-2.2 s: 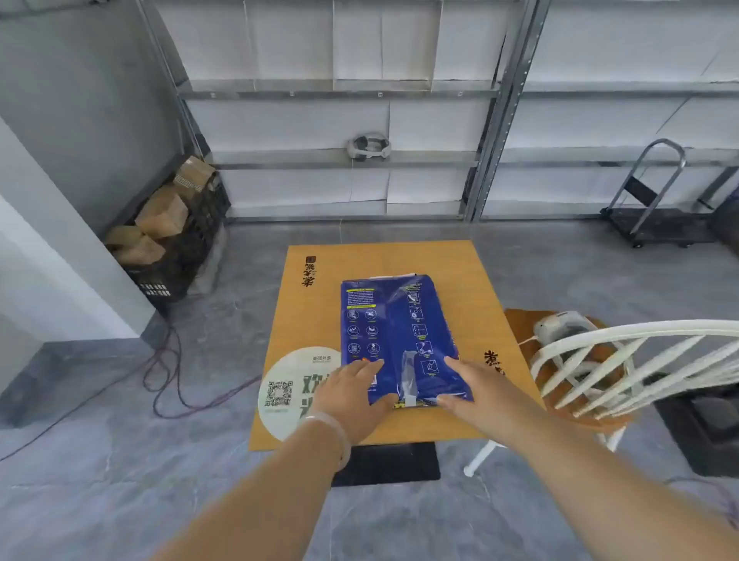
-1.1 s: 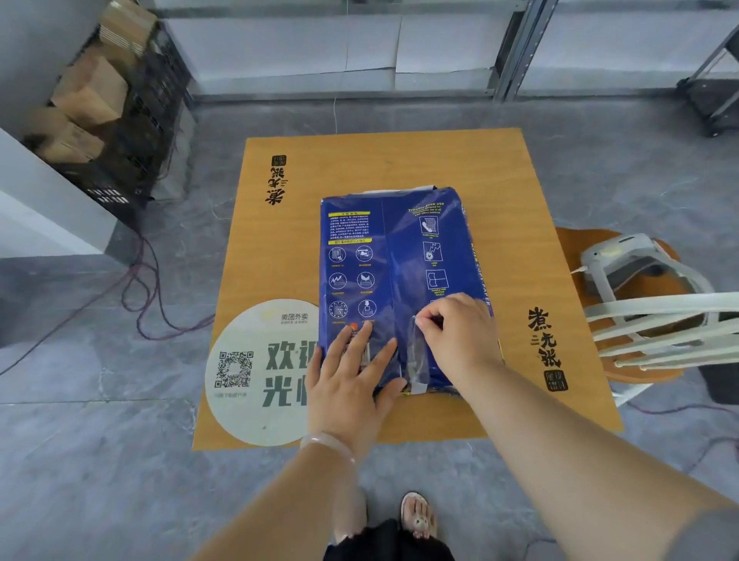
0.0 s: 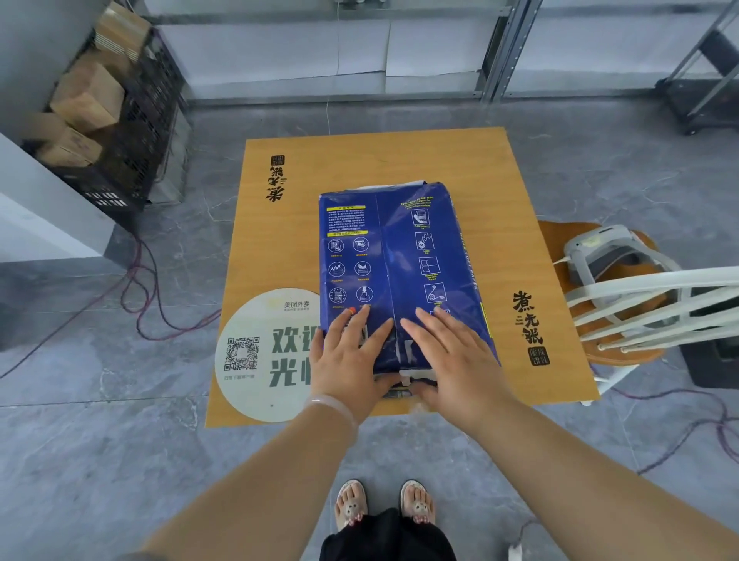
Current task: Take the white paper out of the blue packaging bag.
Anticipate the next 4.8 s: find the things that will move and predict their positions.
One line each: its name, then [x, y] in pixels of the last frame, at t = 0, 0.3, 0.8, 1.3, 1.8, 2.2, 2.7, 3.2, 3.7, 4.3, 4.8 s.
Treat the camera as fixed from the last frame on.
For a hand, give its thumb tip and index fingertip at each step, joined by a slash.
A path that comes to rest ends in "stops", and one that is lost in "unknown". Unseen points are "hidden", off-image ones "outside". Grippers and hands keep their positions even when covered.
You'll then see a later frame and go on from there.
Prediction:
stack of white paper: hidden hidden [398, 316] [398, 316] [398, 316] [398, 316] [401, 314] [401, 322] [405, 331] [410, 344] [413, 343]
left hand: [399, 368]/[389, 314] [382, 344]/[379, 303] [346, 303]/[345, 296] [360, 354]/[374, 325] [352, 353]/[340, 307] [369, 375]/[368, 330] [356, 345]/[343, 347] [357, 349]/[325, 356] [343, 371]/[326, 374] [342, 367]/[340, 393] [330, 361]/[337, 400]
right hand: [410, 380]/[406, 320] [425, 353]/[413, 310] [508, 292]/[502, 273] [441, 346]/[413, 313] [443, 353]/[446, 304] [450, 371]/[441, 323] [469, 340]/[474, 339] [454, 338]/[485, 337] [466, 355]/[479, 356] [475, 351]/[473, 364] [485, 344]/[478, 364]

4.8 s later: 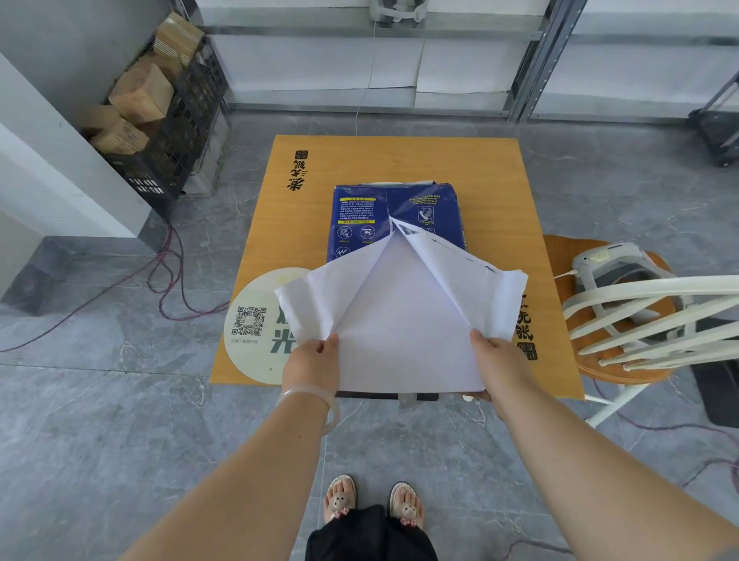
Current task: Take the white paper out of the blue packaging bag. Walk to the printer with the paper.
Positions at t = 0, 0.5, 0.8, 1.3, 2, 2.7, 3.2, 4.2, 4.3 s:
stack of white paper: [405, 324] [406, 345] [403, 381] [376, 544] hidden hidden hidden hidden hidden
left hand: [327, 332]/[329, 367] [326, 380]/[335, 385] [315, 420]/[326, 422] outside unknown
right hand: [473, 331]/[466, 350] [488, 370]/[479, 384] [492, 429]/[481, 432] outside unknown

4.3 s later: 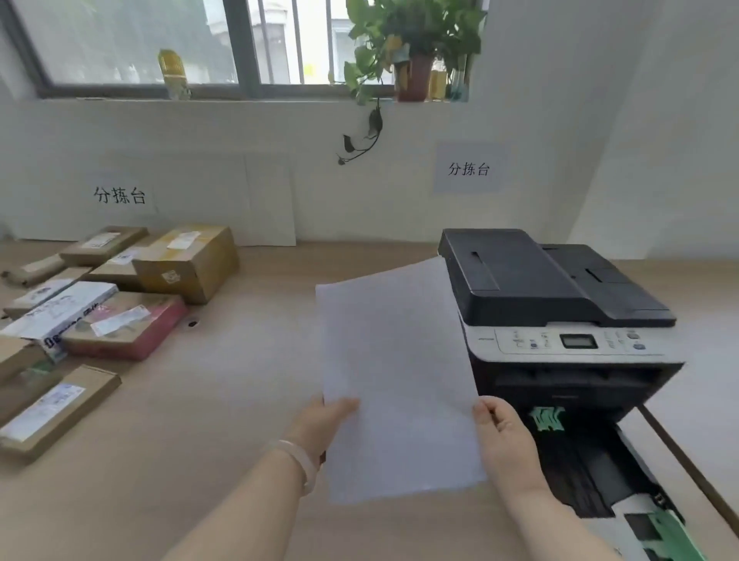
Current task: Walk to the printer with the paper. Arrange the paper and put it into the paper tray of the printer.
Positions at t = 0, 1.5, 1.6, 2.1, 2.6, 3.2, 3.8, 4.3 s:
stack of white paper: [400, 379] [357, 371] [360, 379] [400, 409] [401, 416] [373, 387] [390, 407] [400, 401]
left hand: [360, 399]/[362, 393] [357, 407]/[356, 410] [364, 411]/[366, 416] [333, 413]/[337, 406] [354, 430]/[353, 434] [343, 425]/[347, 426] [353, 417]/[357, 412] [370, 431]/[373, 432]
right hand: [474, 405]/[463, 406] [413, 395]/[406, 391] [395, 407]/[390, 401] [448, 432]/[442, 426] [445, 443]/[442, 442] [407, 401]/[401, 399] [421, 424]/[413, 419] [422, 433]/[414, 425]

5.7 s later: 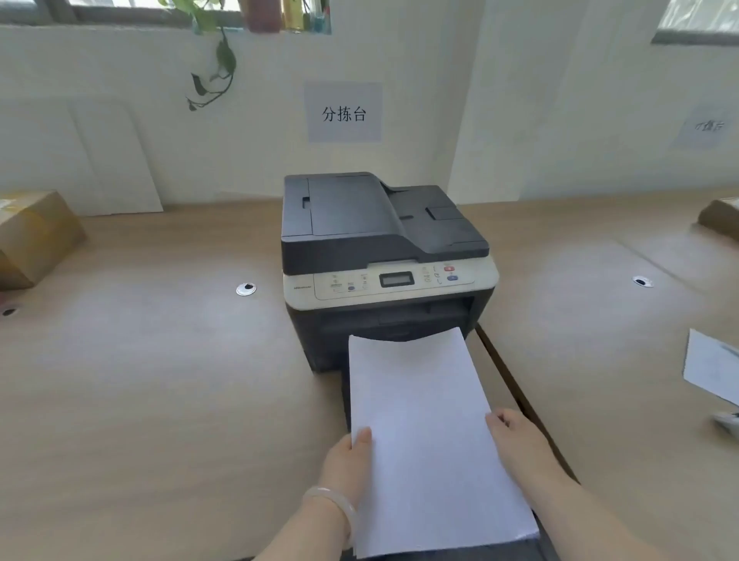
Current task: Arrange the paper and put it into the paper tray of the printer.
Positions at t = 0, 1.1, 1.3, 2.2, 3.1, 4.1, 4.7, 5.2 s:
stack of white paper: [430, 440] [423, 414] [425, 413] stops
black printer paper tray: [439, 474] [439, 474] [439, 474] [439, 474] [439, 474] [439, 474] [439, 474] [424, 441]
left hand: [363, 427]/[372, 432] [365, 432]/[370, 435] [366, 434]/[369, 435] [362, 435]/[370, 438] [364, 427]/[371, 430] [374, 448]/[363, 430] [376, 462]/[366, 434] [431, 546]/[394, 458]
right hand: [492, 414]/[491, 433] [468, 405]/[465, 402] [471, 403]/[468, 400] [468, 401]/[465, 398] [458, 398]/[457, 402] [487, 431]/[479, 414] [485, 438]/[477, 415] [507, 533]/[468, 448]

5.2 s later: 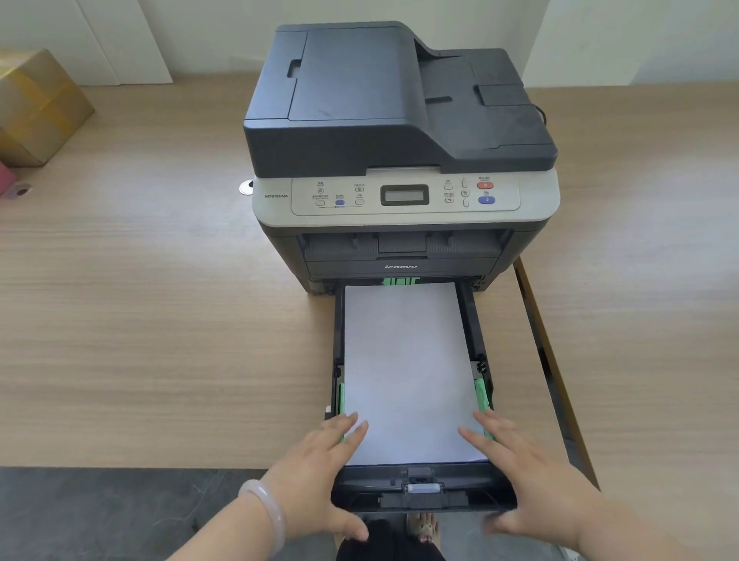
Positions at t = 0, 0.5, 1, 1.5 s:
black printer paper tray: [413, 391] [412, 380] [407, 325] [402, 294]
left hand: [375, 531]/[367, 412] [368, 500]/[375, 427] [367, 376]/[325, 303] [337, 300]/[286, 251]
right hand: [477, 528]/[456, 420] [470, 498]/[446, 444] [461, 382]/[478, 313] [464, 303]/[506, 257]

